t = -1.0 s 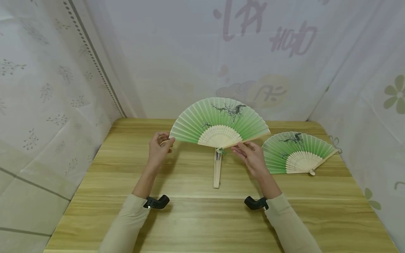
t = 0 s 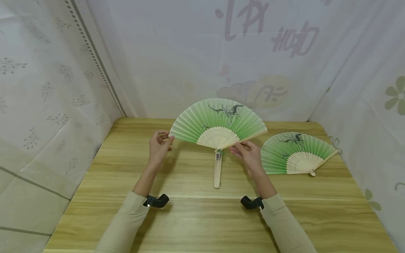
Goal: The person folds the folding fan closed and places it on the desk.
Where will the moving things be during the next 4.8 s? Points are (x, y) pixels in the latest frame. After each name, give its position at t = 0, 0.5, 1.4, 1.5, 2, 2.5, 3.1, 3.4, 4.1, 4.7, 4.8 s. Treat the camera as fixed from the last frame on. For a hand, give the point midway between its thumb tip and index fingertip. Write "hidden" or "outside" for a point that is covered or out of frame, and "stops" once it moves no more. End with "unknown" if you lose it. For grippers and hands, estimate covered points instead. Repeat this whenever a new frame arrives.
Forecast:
left hand: (165, 136) (165, 135) (164, 134) (164, 134) (164, 133) (166, 132) (168, 130) (168, 129) (168, 127) stops
right hand: (231, 144) (230, 144) (227, 143) (227, 143) (226, 143) (226, 144) (226, 143) (225, 144) stops

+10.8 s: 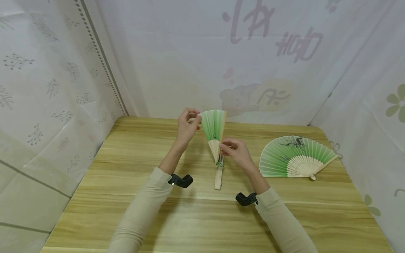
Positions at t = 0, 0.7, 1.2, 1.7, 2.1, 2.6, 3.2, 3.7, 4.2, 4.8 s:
left hand: (194, 115) (194, 115) (195, 115) (195, 116) (195, 116) (194, 116) (200, 117) (207, 127) (208, 132) (207, 132)

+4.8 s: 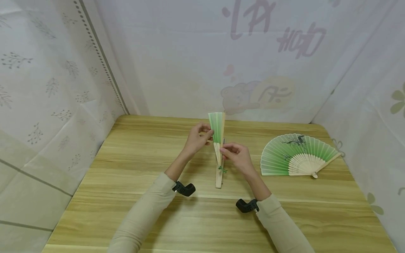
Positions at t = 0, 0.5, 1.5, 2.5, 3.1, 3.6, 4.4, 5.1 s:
green folding fan: (218, 139) (217, 140) (219, 140) (216, 140) (216, 143) (213, 146) (204, 149) (195, 153)
left hand: (208, 131) (208, 132) (212, 137) (210, 137) (209, 139) (205, 146) (195, 151) (186, 155)
right hand: (216, 149) (215, 149) (215, 149) (215, 148) (214, 149) (211, 151) (201, 153) (192, 156)

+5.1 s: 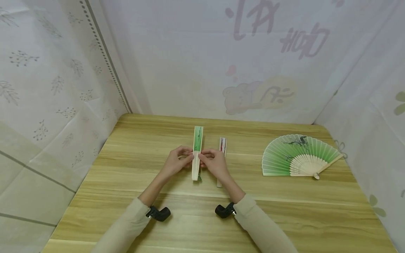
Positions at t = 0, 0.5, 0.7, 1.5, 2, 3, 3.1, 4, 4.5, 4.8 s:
green folding fan: (197, 153) (192, 156) (191, 157) (188, 160) stops
left hand: (188, 154) (183, 158) (182, 160) (179, 163) (178, 163) (189, 158) (190, 157) (200, 156) (213, 155) (218, 156)
right hand: (194, 155) (189, 159) (188, 160) (185, 164) (187, 163) (204, 159) (207, 158) (223, 155) (233, 152) (239, 153)

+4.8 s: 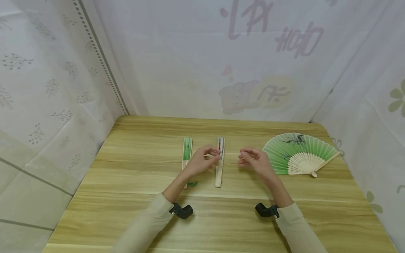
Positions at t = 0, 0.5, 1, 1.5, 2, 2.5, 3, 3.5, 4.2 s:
left hand: (216, 156) (228, 160) (237, 161) (246, 164) (249, 169) (255, 172) stops
right hand: (236, 153) (246, 155) (252, 155) (260, 157) (271, 160) (296, 158) (316, 161) (322, 166) (317, 168)

